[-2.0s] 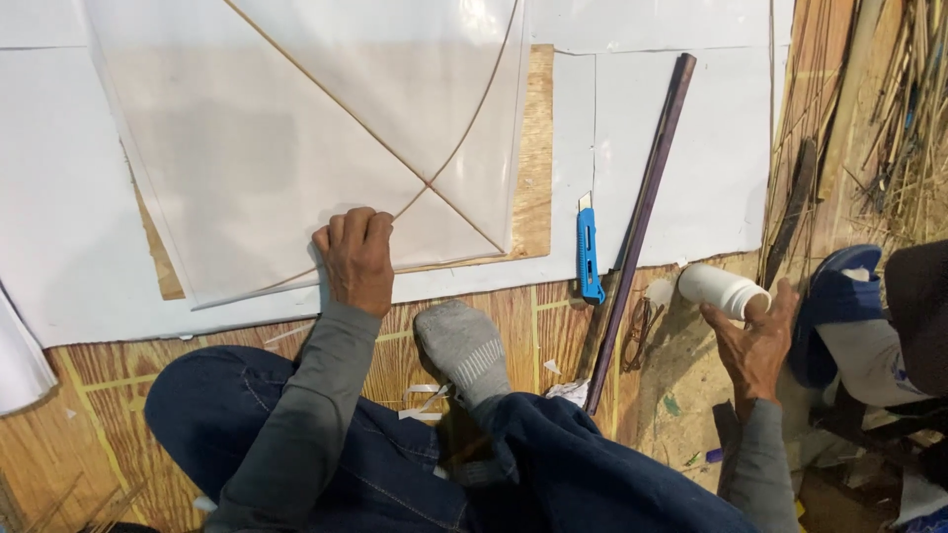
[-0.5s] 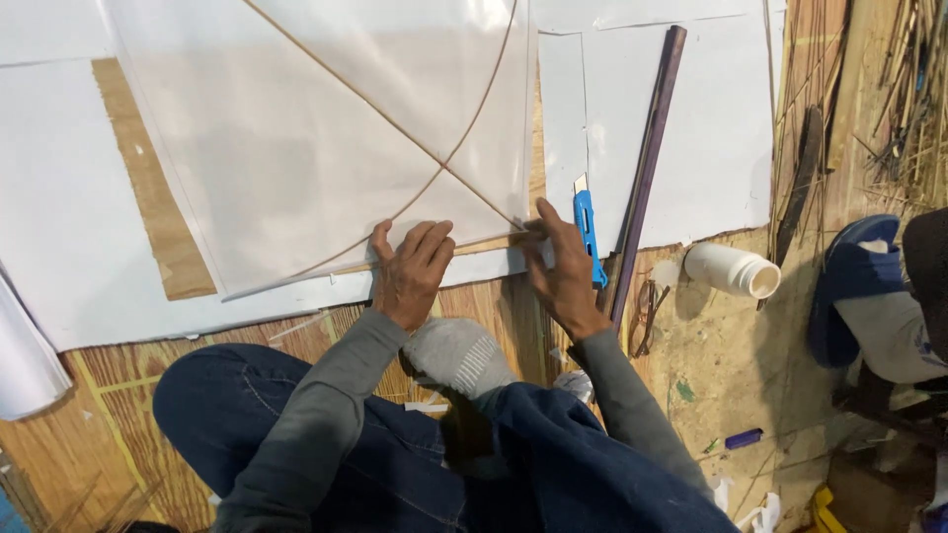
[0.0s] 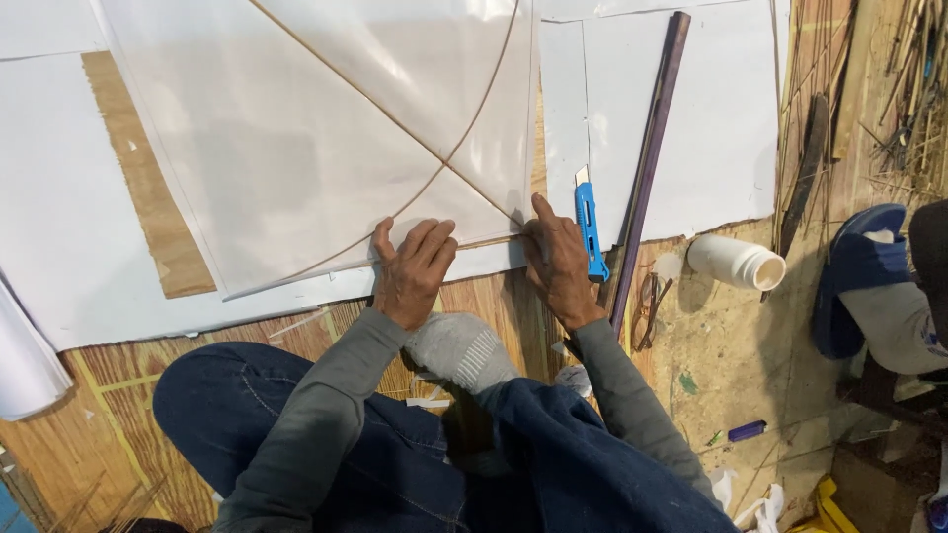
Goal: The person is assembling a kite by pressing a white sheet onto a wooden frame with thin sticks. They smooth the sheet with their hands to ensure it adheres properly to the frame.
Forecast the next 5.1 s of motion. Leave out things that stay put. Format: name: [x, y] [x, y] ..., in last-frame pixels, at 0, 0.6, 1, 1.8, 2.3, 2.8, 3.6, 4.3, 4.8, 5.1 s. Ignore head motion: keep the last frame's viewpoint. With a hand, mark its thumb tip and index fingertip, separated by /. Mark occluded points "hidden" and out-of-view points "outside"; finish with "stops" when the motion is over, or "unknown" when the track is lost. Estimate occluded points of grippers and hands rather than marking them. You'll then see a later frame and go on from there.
left hand: [450, 251]/[449, 246] [453, 252]/[451, 245] [452, 251]/[448, 246] [453, 260]/[461, 248] [458, 261]/[462, 246] [455, 261]/[462, 246] [448, 263]/[463, 225] [446, 264]/[464, 227] [449, 265]/[463, 227] [425, 259]/[442, 231]
right hand: [530, 240]/[536, 200] [532, 242]/[538, 204] [529, 244]/[539, 205] [522, 261]/[519, 236] [477, 276]/[477, 249] [514, 261]/[515, 239] [465, 282]/[460, 253] [516, 270]/[513, 238] [566, 263]/[564, 239] [747, 277]/[779, 279]

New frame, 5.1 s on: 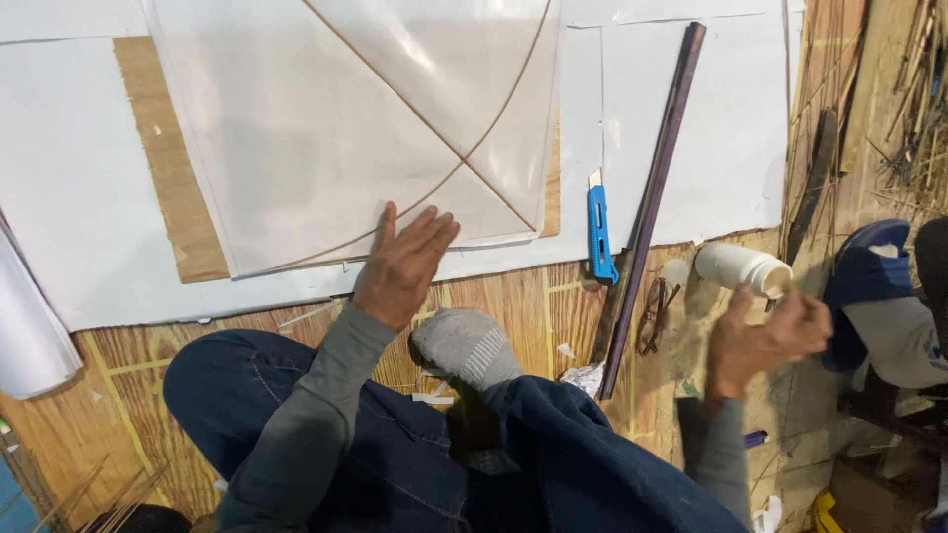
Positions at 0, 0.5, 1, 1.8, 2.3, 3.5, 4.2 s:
left hand: [437, 253]/[455, 224] [368, 255]/[401, 223] [385, 247]/[391, 214] stops
right hand: [754, 282]/[786, 285] [727, 279]/[748, 294] [732, 276]/[768, 271] [408, 292]/[386, 256] [435, 285]/[417, 250] [470, 275]/[457, 245] [456, 280]/[441, 247]

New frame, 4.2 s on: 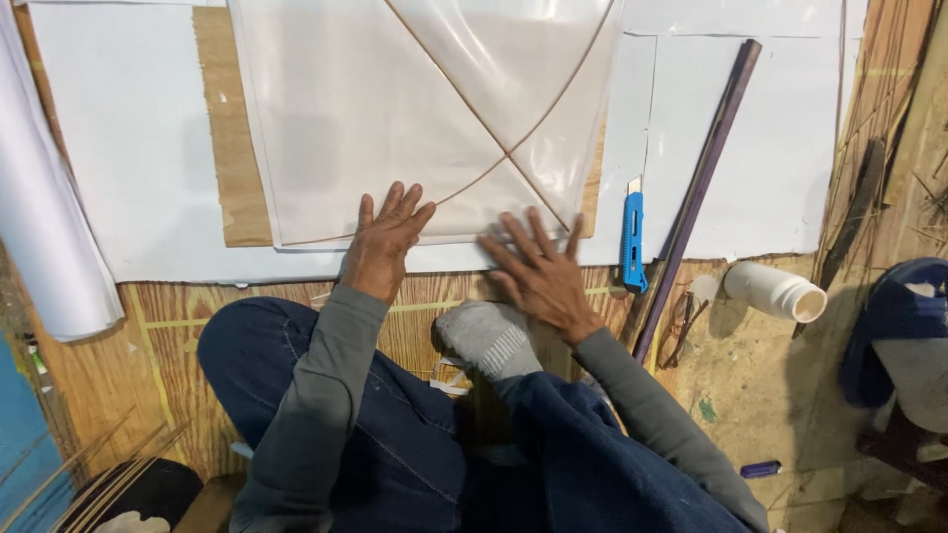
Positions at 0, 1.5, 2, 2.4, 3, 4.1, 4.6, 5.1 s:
left hand: [420, 236]/[433, 206] [335, 246]/[337, 197] [307, 252]/[321, 202] [305, 244]/[302, 249] [322, 240]/[322, 237] [343, 233]/[344, 198] stops
right hand: [488, 270]/[477, 236] [754, 301]/[840, 287] [762, 298]/[783, 314] [762, 296]/[808, 290] [762, 294]/[786, 313] [406, 269]/[377, 244] [407, 265]/[376, 239] [424, 266]/[396, 231]

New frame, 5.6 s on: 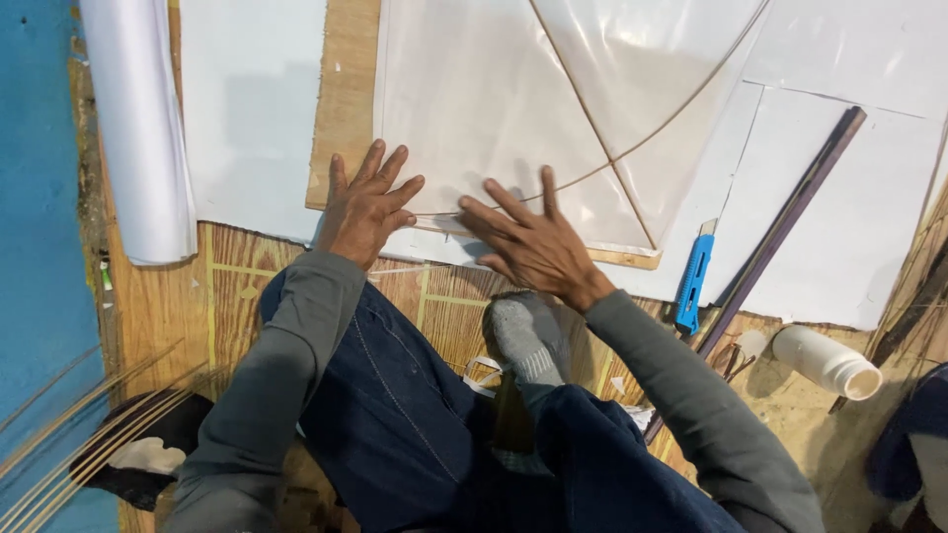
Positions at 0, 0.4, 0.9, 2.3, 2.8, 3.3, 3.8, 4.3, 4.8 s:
right hand: [473, 257]/[457, 217] [520, 272]/[514, 233] [531, 279]/[523, 237] [811, 373]/[827, 383] [823, 369]/[831, 388] [837, 361]/[882, 392] [512, 249]/[472, 227] [528, 265]/[513, 237] [574, 277]/[577, 251]

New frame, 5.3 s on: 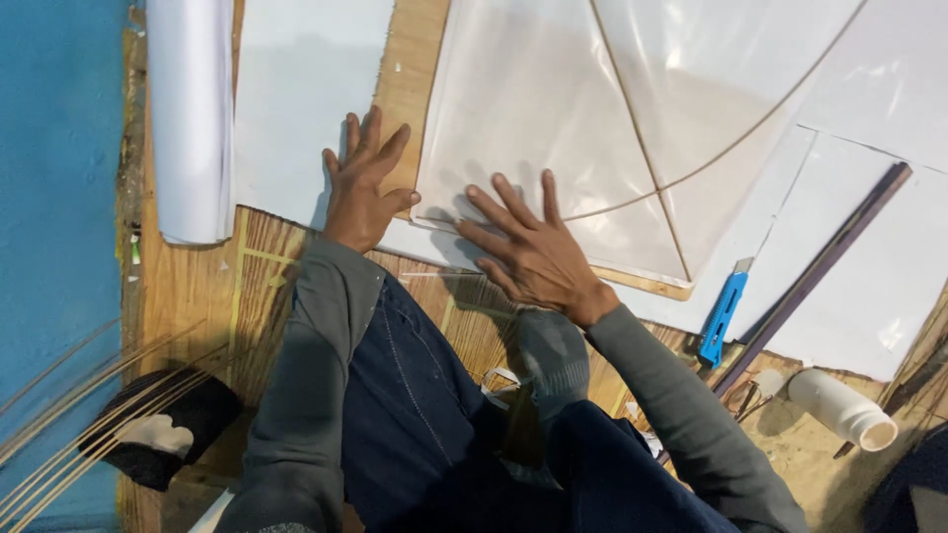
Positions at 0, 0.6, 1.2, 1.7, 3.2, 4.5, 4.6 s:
right hand: [474, 260]/[453, 225] [422, 256]/[398, 228] [453, 269]/[447, 241] [483, 267]/[460, 231] [404, 265]/[394, 219] [483, 276]/[469, 234] [470, 268]/[455, 223]

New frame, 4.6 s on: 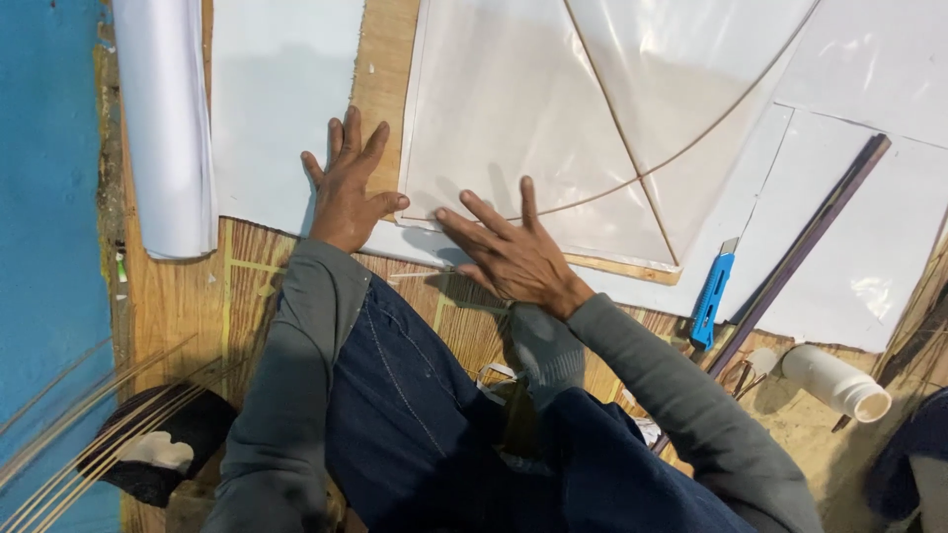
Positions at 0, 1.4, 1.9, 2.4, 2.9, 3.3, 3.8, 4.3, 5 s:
left hand: [409, 196]/[384, 125] [488, 233]/[485, 171] [600, 261]/[606, 245] [603, 255]/[601, 252] [605, 255]/[602, 251] [608, 258]/[611, 235] [614, 250]/[611, 236] stops
right hand: [457, 266]/[439, 223] [661, 295]/[704, 263] [642, 276]/[706, 243] [629, 271]/[692, 238] [664, 267]/[713, 241] [676, 266]/[714, 244] [686, 263]/[715, 243] [699, 256]/[723, 242] [641, 194]/[675, 151]

